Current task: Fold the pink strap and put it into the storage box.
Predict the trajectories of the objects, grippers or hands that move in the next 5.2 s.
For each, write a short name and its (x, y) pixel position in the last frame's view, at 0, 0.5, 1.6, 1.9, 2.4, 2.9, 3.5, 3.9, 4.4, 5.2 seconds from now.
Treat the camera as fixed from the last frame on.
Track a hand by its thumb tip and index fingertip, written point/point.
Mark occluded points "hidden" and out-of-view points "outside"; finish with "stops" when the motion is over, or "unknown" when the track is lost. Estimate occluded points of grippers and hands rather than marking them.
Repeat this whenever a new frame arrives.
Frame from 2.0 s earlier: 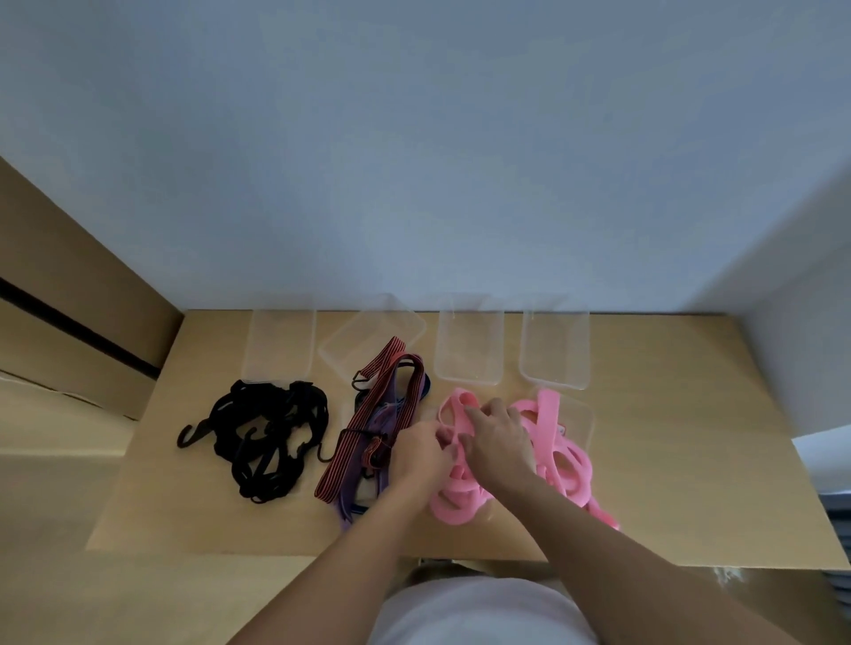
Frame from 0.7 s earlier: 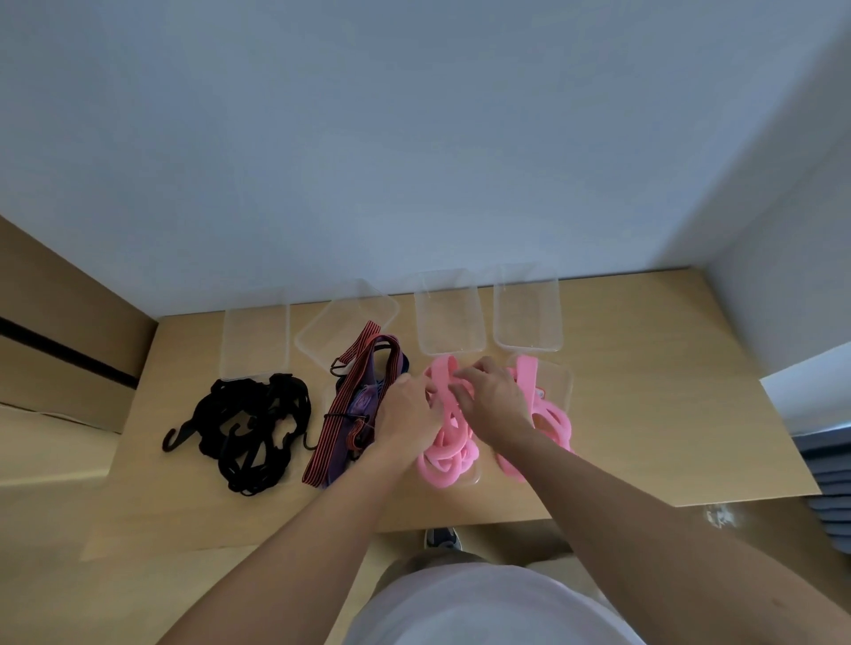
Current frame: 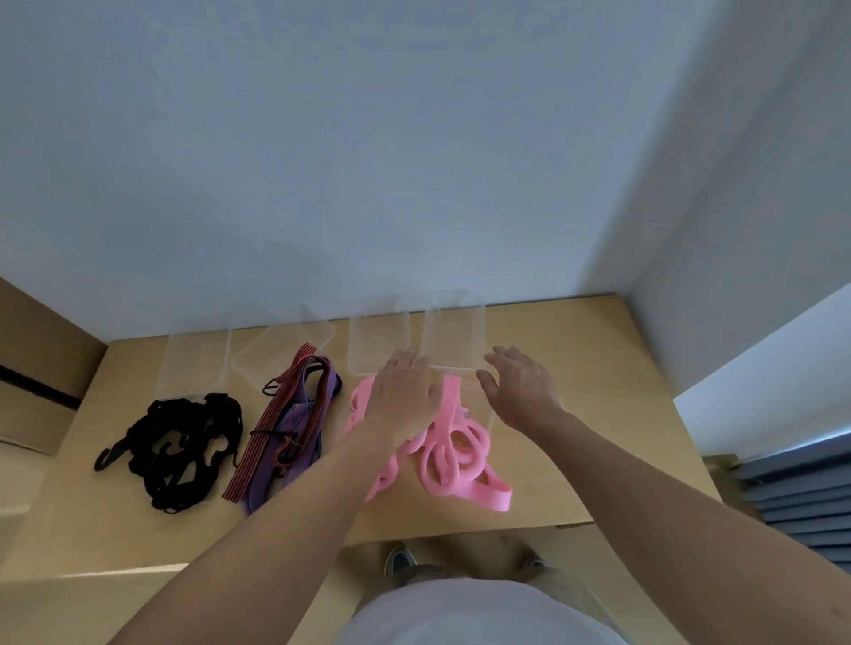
pink strap with ring ends: (447, 428) (447, 428) (453, 426) (449, 433) (474, 415) (485, 383) (501, 376) (500, 340) (492, 352) (467, 364)
left hand: (432, 377)/(424, 351) (438, 429)/(438, 426) (437, 469)/(451, 450) (436, 449)/(438, 443) (474, 389)/(483, 383) (482, 345)/(488, 344) (496, 315)/(507, 309) (493, 287)/(501, 273) (491, 281)/(498, 266) (468, 282)/(468, 267)
right hand: (482, 369)/(488, 356) (506, 397)/(501, 377) (448, 461)/(442, 462) (463, 454)/(452, 440) (491, 418)/(477, 389) (500, 360)/(487, 354) (518, 328)/(504, 316) (525, 299)/(509, 289) (525, 293)/(536, 280) (503, 284)/(507, 277)

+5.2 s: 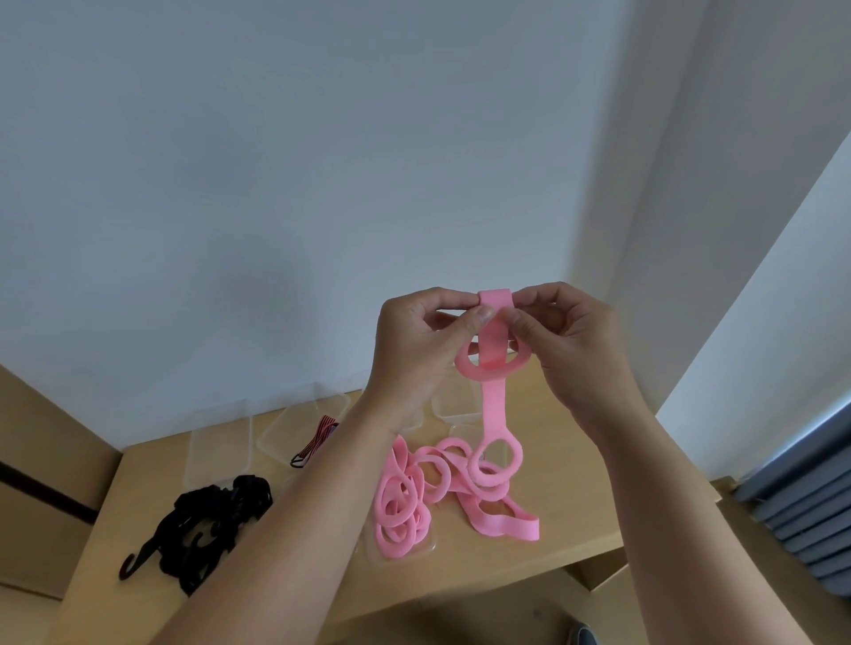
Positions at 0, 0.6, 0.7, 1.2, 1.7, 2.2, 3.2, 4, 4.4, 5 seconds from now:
pink strap with ring ends: (493, 370) (487, 349) (487, 353) (492, 346) (512, 306) (541, 279) (538, 272) (547, 261) (552, 262) (562, 284)
left hand: (485, 312)/(483, 302) (479, 300)/(481, 276) (478, 300)/(480, 280) (493, 373)/(490, 340) (522, 312)/(503, 288) (539, 282)/(530, 264) (539, 283)/(542, 275) (541, 273)/(552, 272) stops
right hand: (508, 309)/(511, 303) (498, 303)/(496, 292) (500, 301)/(497, 291) (509, 296)/(504, 290) (524, 250)/(514, 248) (543, 223)/(537, 231) (533, 229)/(533, 227) (549, 219)/(548, 212) (573, 255)/(571, 239) (575, 292)/(569, 280)

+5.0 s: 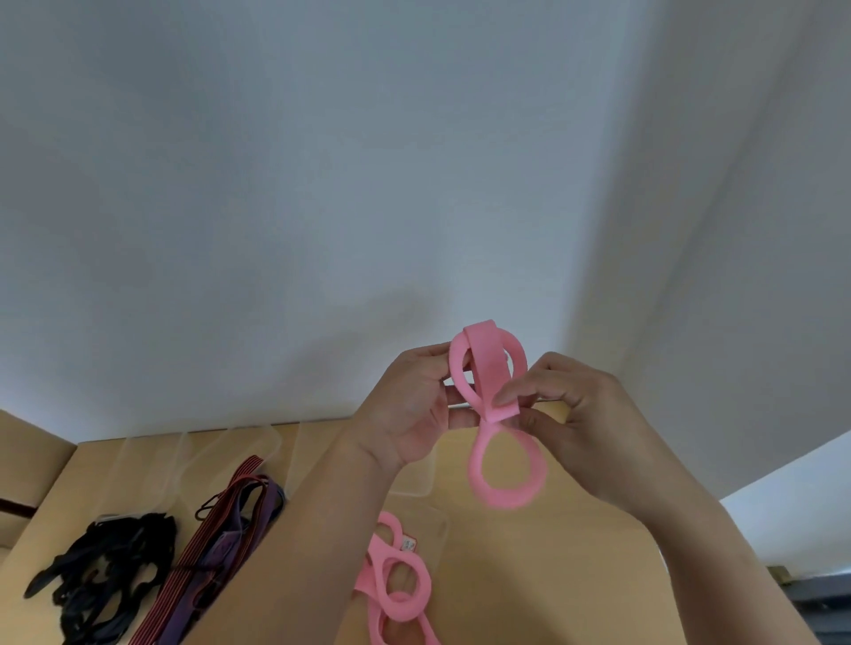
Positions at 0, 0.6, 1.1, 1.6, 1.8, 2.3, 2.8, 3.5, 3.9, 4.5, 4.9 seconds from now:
pink strap with ring ends: (495, 399) (482, 381) (459, 371) (483, 383) (493, 404) (491, 412) (483, 419) (489, 423) (484, 414) (471, 428) (477, 419)
left hand: (479, 365)/(501, 360) (485, 378)/(490, 348) (459, 346)/(457, 309) (508, 385)/(501, 355) (492, 400)/(496, 405) (496, 422)/(496, 408) (488, 418)/(502, 413) (501, 434)/(511, 395) (480, 427)/(480, 384) (434, 397)/(465, 399) (469, 421)/(470, 407)
right hand: (507, 418)/(492, 407) (489, 413)/(481, 382) (510, 418)/(492, 377) (507, 374)/(524, 397) (517, 358)/(526, 378) (518, 365)/(523, 398) (508, 385)/(511, 400) (497, 429)/(490, 394) (494, 410)/(478, 392) (493, 403)/(481, 404) (508, 388)/(495, 400)

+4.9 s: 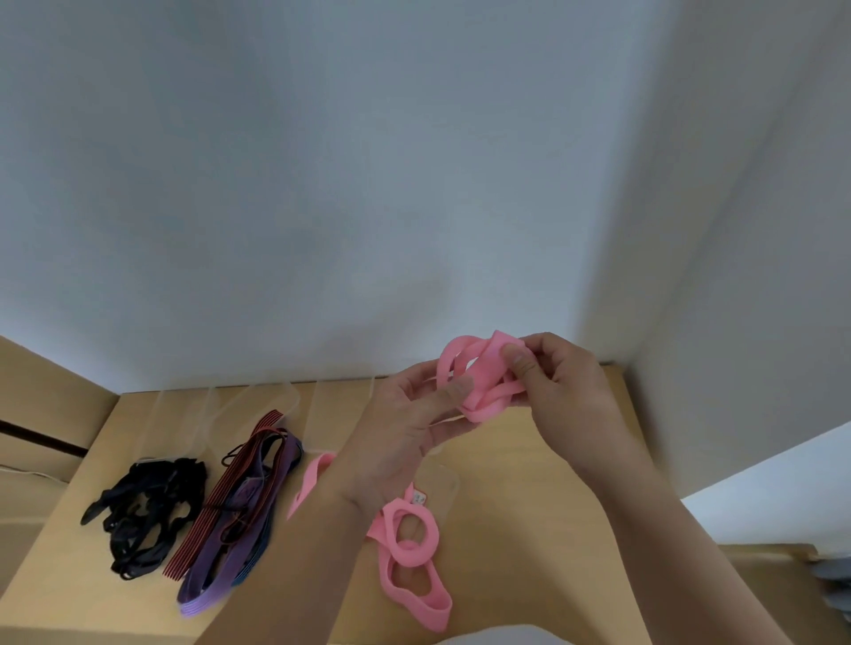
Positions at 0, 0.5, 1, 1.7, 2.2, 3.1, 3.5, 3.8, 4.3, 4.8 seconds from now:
pink strap with ring ends: (481, 376) (430, 405) (408, 412) (417, 385) (431, 397) (425, 400) stops
left hand: (471, 377)/(475, 365) (420, 413)/(425, 396) (380, 410)/(396, 390) (406, 369)/(413, 369) (425, 387)/(431, 387) (421, 405)/(425, 376) (419, 461)/(409, 411) (410, 535)/(397, 495) (401, 544)/(405, 549) (393, 511)/(403, 511)
right hand: (515, 347)/(501, 359) (457, 394)/(447, 377) (442, 402)/(421, 402) (406, 436)/(399, 439) (411, 437)/(410, 420) (440, 414)/(453, 384) (449, 467)/(458, 428) (456, 536)/(452, 492) (435, 559)/(432, 562) (417, 544)/(419, 541)

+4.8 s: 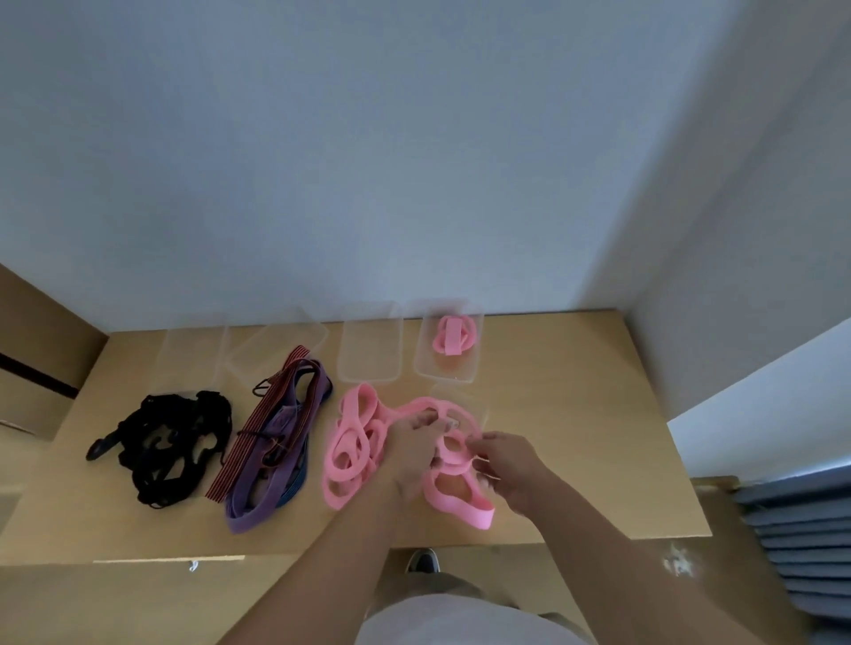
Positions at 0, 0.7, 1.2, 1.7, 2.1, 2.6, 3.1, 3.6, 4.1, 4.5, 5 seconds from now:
pink strap with ring ends: (449, 439) (412, 395) (392, 331) (419, 242) (395, 223) (422, 226) (438, 230) (442, 244) (445, 241) (432, 248) (433, 239)
left hand: (446, 423)/(453, 424) (384, 357)/(399, 366) (373, 293)/(380, 279) (378, 156)/(400, 133) (373, 103)/(386, 77) (388, 110)/(385, 91) (419, 194)/(418, 151) (431, 244)/(440, 218) (439, 227)/(447, 240) (419, 212)/(441, 202) (378, 143)/(425, 179)
right hand: (466, 453)/(465, 452) (415, 364)/(392, 362) (391, 291)/(386, 294) (405, 143)/(397, 138) (399, 102)/(396, 99) (406, 104)/(404, 78) (436, 90)/(428, 99) (448, 106)/(443, 108) (452, 134)/(455, 125) (433, 185)/(425, 168) (429, 231)/(409, 213)

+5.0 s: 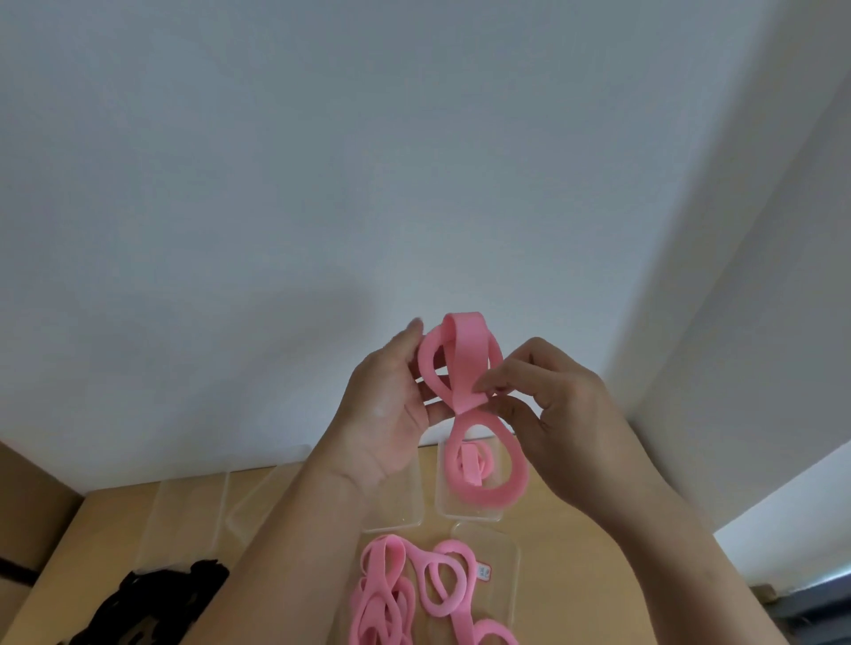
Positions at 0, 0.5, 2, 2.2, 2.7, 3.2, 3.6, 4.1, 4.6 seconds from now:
pink strap with ring ends: (469, 392) (450, 374) (488, 401) (485, 406) (473, 404) (471, 407) (479, 408) (486, 416) (486, 418)
left hand: (428, 322)/(467, 346) (439, 336)/(439, 335) (479, 418)/(502, 387) (493, 414)/(510, 385) (484, 408)/(486, 385) (468, 416)/(482, 384) (465, 377)/(495, 390) (459, 385)/(488, 393) (455, 386)/(481, 394)
right hand: (486, 403)/(471, 392) (463, 409)/(480, 370) (514, 365)/(514, 399) (514, 376)/(500, 408) (507, 388)/(499, 392) (481, 396)/(480, 380) (499, 401)/(485, 392) (512, 400)/(499, 394) (519, 395)/(506, 398)

